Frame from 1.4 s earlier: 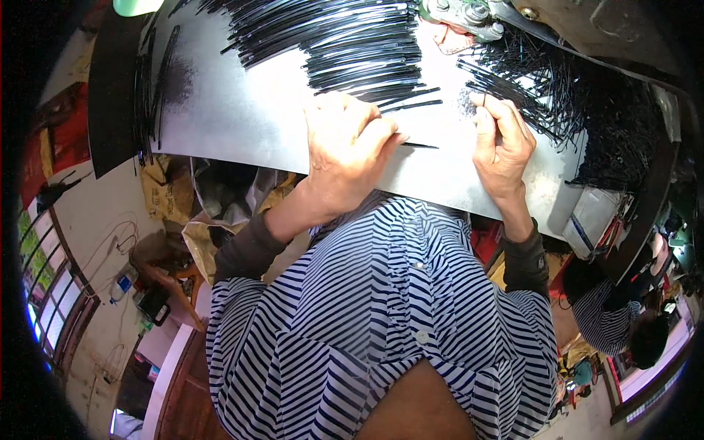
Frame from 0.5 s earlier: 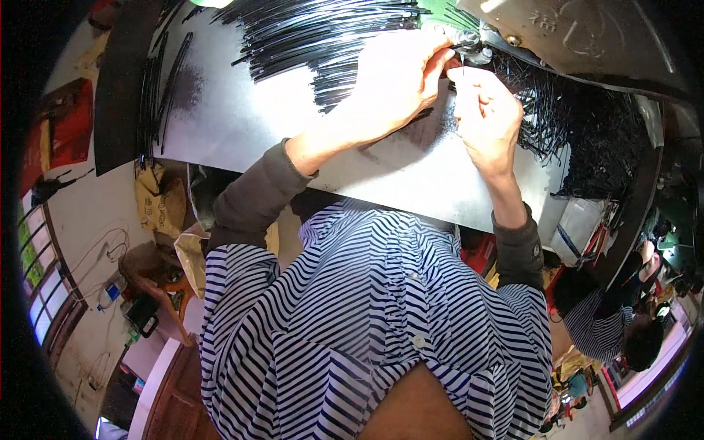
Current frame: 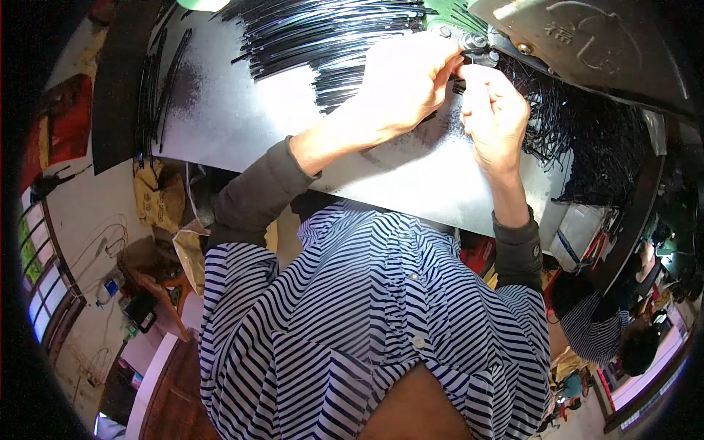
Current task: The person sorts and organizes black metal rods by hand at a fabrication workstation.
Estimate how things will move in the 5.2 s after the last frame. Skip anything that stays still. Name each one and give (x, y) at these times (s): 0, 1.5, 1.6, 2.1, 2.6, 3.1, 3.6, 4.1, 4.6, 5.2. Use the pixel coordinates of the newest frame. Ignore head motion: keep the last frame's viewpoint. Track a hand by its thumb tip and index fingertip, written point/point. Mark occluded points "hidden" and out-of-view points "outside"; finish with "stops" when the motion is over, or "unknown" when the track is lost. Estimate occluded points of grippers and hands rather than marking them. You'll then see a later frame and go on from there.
short black metal rod: (459, 52) (445, 169) (451, 141) (477, 95) (481, 90) (488, 85) (489, 83) (488, 82) (475, 85) (444, 62)
black folding metal rib: hidden outside outside (464, 39) (466, 42) (476, 39) (477, 40) (476, 42) (450, 53) (430, 54)
left hand: (453, 63)/(461, 47) outside (417, 5)/outside (450, 60)/(461, 39) (452, 60)/(463, 40) (466, 63)/(457, 49) (456, 60)/(469, 33) (447, 64)/(470, 30) (448, 87)/(448, 67) (410, 70)/(401, 86)
right hand: (468, 75)/(460, 69) (459, 166)/(459, 164) (456, 149)/(459, 149) (463, 82)/(463, 75) (464, 78)/(461, 71) (473, 69)/(468, 63) (473, 70)/(466, 67) (476, 66)/(466, 67) (488, 70)/(466, 69) (463, 60)/(438, 55)

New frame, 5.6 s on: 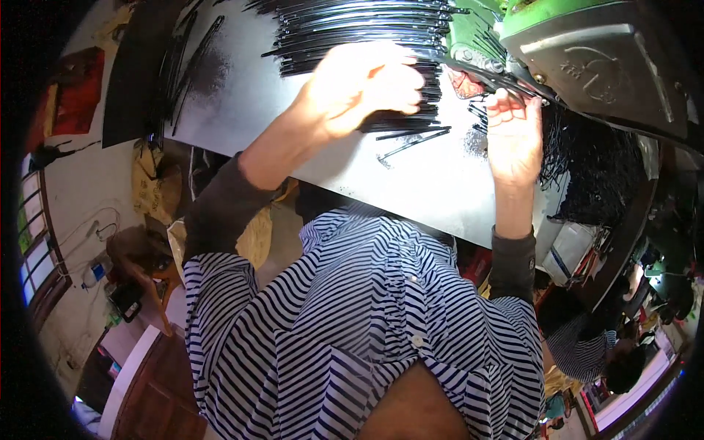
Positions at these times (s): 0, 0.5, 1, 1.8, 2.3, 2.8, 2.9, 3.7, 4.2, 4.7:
green desk lamp: outside outside outside (349, 12) stops
short black metal rod: (504, 85) (501, 95) (490, 93) (518, 82) (521, 85) (519, 87) (514, 85) hidden hidden hidden
black folding metal rib: (479, 71) (480, 85) (473, 83) (482, 54) (483, 58) (490, 63) (490, 58) (447, 131) (441, 111) (429, 133)
long thin black rod: hidden hidden hidden hidden hidden hidden hidden (567, 174) (491, 162) (489, 158)
left hand: (391, 53)/(411, 65) outside (424, 16)/outside (438, 43)/(456, 38) (453, 43)/(468, 53) (445, 55)/(458, 49) (435, 45)/(461, 39) (469, 97)/(477, 99) (479, 91)/(479, 87) (477, 83)/(482, 71)
right hand: (543, 104)/(523, 87) (544, 115)/(524, 96) (541, 115)/(521, 94) (541, 95)/(525, 80) (547, 99)/(529, 81) (537, 102)/(526, 87) (536, 103)/(520, 90) (523, 127)/(526, 113) (492, 93)/(485, 87) (494, 88)/(485, 81)

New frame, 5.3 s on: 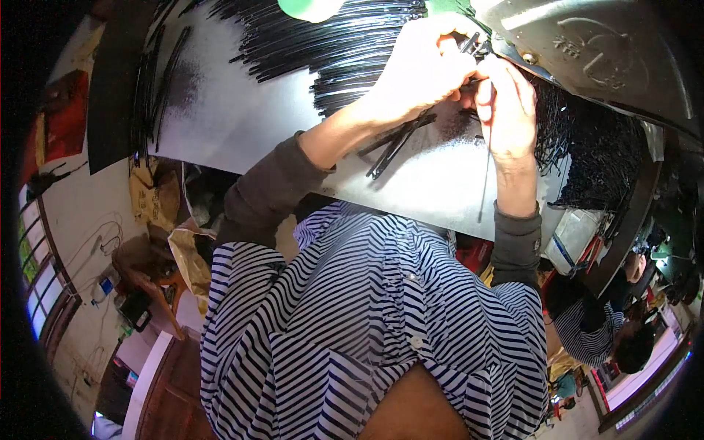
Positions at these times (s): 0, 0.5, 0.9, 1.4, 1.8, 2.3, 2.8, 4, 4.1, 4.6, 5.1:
black folding metal rib: (418, 117) (436, 115) (441, 109) (441, 108) (437, 106) (402, 109) hidden hidden hidden hidden hidden
long thin black rod: (488, 146) (444, 152) (455, 147) (453, 148) (455, 150) (407, 133) hidden hidden hidden hidden hidden
short black metal rod: (396, 139) (396, 139) (396, 139) hidden hidden hidden (403, 136) (456, 53) (455, 53) (474, 48) (479, 45)
left hand: (479, 62)/(482, 53) (475, 65)/(469, 57) (482, 50)/(484, 42) (491, 48)/(483, 32) (488, 47)/(480, 29) (480, 45)/(484, 49) (388, 145)/(386, 132) (427, 65)/(459, 42) (429, 65)/(457, 42) (449, 76)/(463, 56) (455, 77)/(465, 55)
right hand: (492, 66)/(475, 74) (456, 94)/(432, 122) (471, 79)/(445, 111) (471, 94)/(444, 74) (480, 90)/(442, 107) (501, 141)/(502, 124) (478, 123)/(478, 115) (464, 89)/(459, 76) (466, 87)/(462, 74) (479, 82)/(472, 71) (485, 76)/(474, 66)

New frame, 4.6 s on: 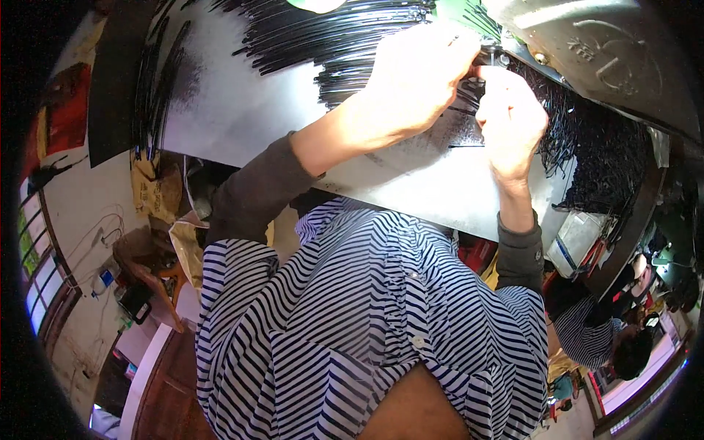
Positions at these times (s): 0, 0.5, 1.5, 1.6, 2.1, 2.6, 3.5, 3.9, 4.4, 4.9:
short black metal rod: (484, 45) (490, 43) (392, 121) (409, 128) (478, 128) (484, 98) (493, 92) (494, 91) (486, 87) (489, 87)
black folding metal rib: hidden hidden hidden hidden (428, 28) (430, 47) (440, 39) (444, 38) (437, 37) (443, 36)
left hand: (458, 73)/(473, 53) (464, 74)/(474, 52) (363, 6)/outside (365, 9)/outside (417, 48)/(456, 25) (430, 63)/(466, 34) (443, 73)/(464, 40) (445, 80)/(472, 40) (446, 72)/(473, 38) (447, 71)/(472, 40)
right hand: (488, 80)/(480, 69) (494, 74)/(483, 63) (406, 126)/(404, 122) (420, 138)/(419, 132) (454, 126)/(457, 130) (474, 81)/(468, 77) (484, 75)/(475, 69) (484, 73)/(475, 68) (477, 70)/(469, 66) (479, 71)/(471, 67)

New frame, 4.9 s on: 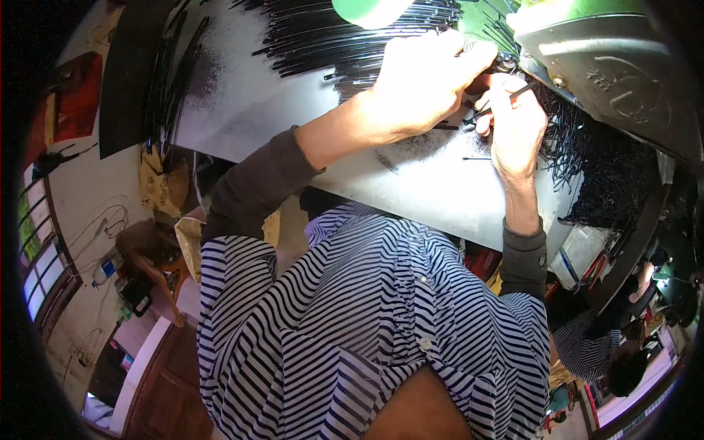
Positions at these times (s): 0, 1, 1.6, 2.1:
short black metal rod: (503, 101) (474, 83) (540, 78) (546, 85)
black folding metal rib: (462, 49) (448, 73) (487, 44) (499, 48)
left hand: (464, 85)/(491, 56) (415, 88)/(412, 105) (461, 34)/(470, 39) (454, 32)/(464, 32)
right hand: (494, 85)/(486, 80) (447, 112)/(440, 88) (567, 97)/(542, 71) (564, 97)/(542, 74)

